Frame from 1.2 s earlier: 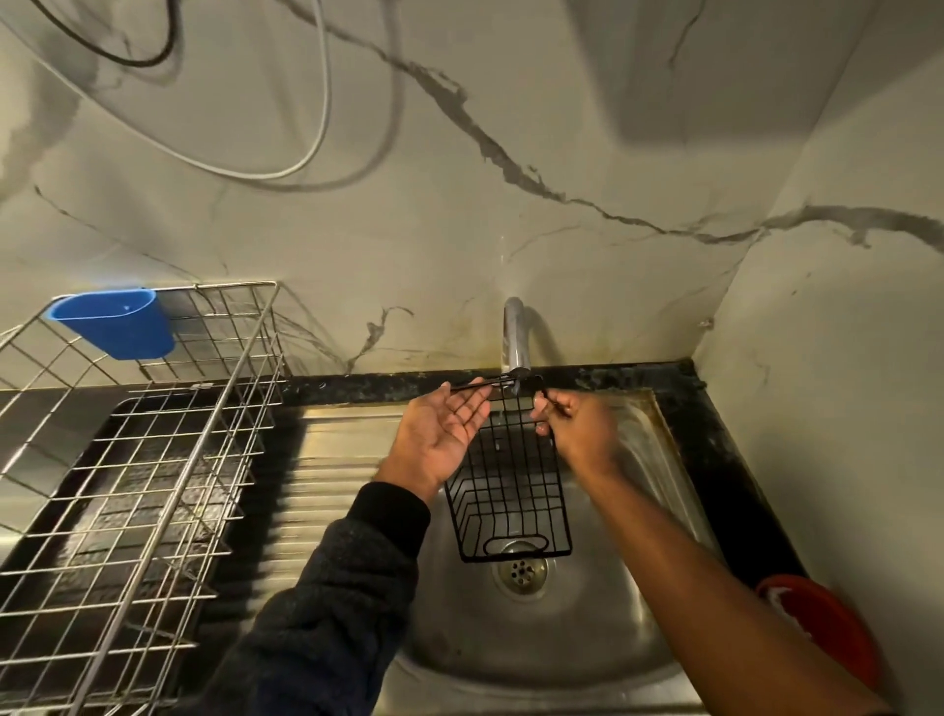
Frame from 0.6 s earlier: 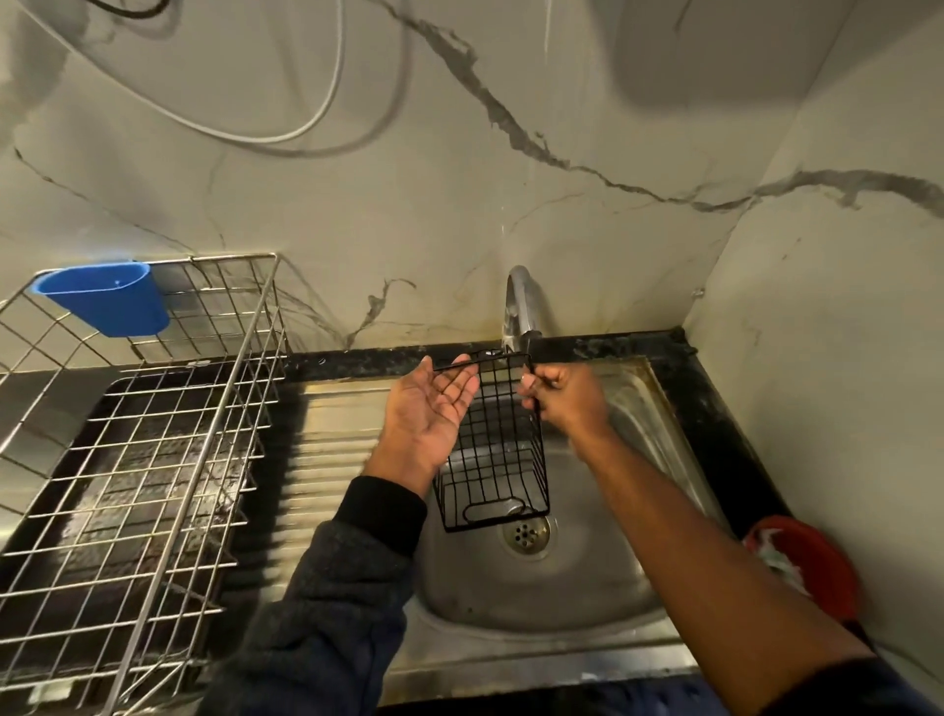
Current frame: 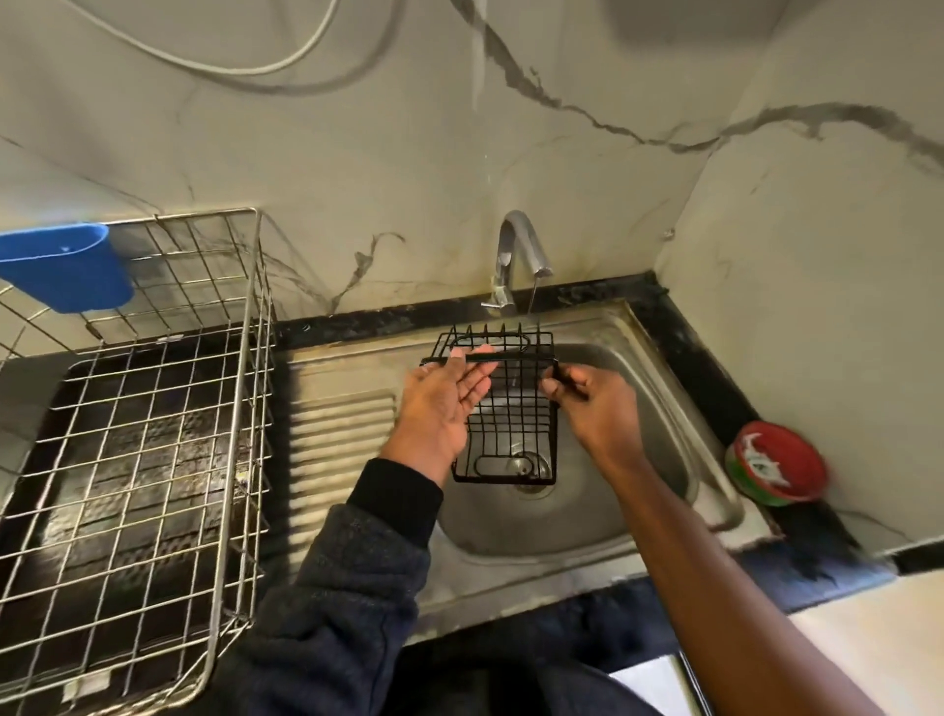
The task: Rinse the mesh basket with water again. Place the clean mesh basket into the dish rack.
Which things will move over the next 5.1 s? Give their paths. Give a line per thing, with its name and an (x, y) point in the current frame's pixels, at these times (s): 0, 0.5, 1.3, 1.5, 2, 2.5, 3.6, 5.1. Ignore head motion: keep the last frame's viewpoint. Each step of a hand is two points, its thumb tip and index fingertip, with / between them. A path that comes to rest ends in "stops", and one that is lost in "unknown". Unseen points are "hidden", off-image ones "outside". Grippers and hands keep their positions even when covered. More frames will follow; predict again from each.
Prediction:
black wire mesh basket: (501, 403) (515, 403) (547, 416) (547, 411) (526, 405) (507, 390) (509, 388) outside
left hand: (460, 356)/(463, 356) (434, 370)/(441, 366) (475, 378)/(462, 402) (504, 401)/(485, 408) (455, 386)/(466, 399) (441, 370)/(448, 391) (431, 370)/(443, 383) outside
right hand: (545, 382)/(547, 371) (639, 396)/(603, 416) (626, 378)/(616, 377) (630, 374)/(619, 371) (601, 367)/(596, 363) (523, 293)/(520, 297) (573, 342)/(577, 350) (41, 219)/(155, 175)

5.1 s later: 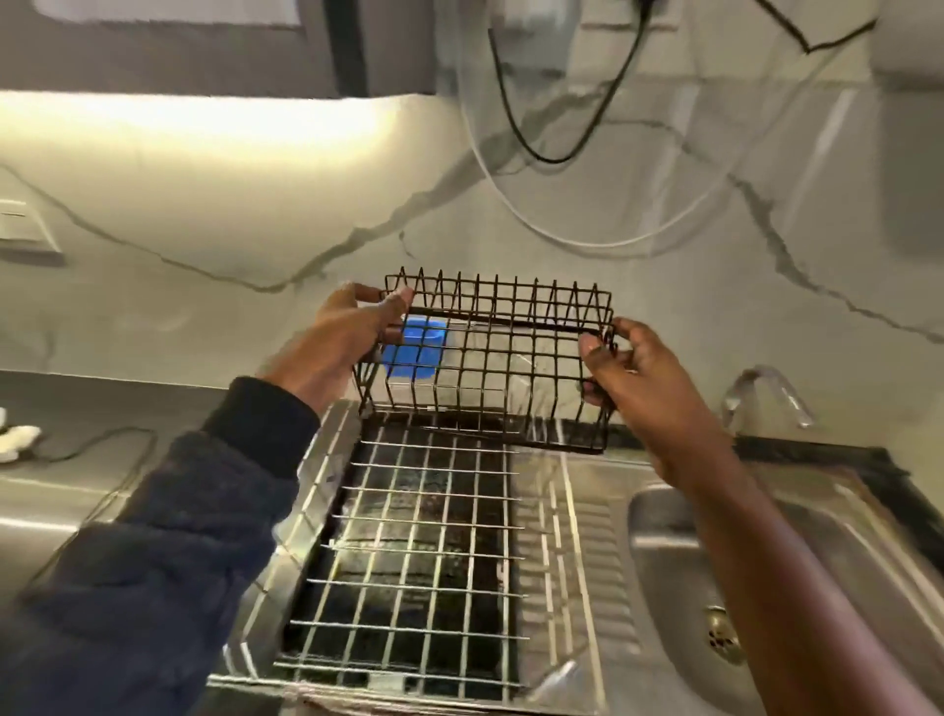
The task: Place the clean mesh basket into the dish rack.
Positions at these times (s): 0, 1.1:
black wire mesh basket: (491, 362) (433, 440)
left hand: (410, 287)/(392, 297) (389, 410)/(378, 412)
right hand: (583, 334)/(608, 314) (488, 439)/(516, 419)

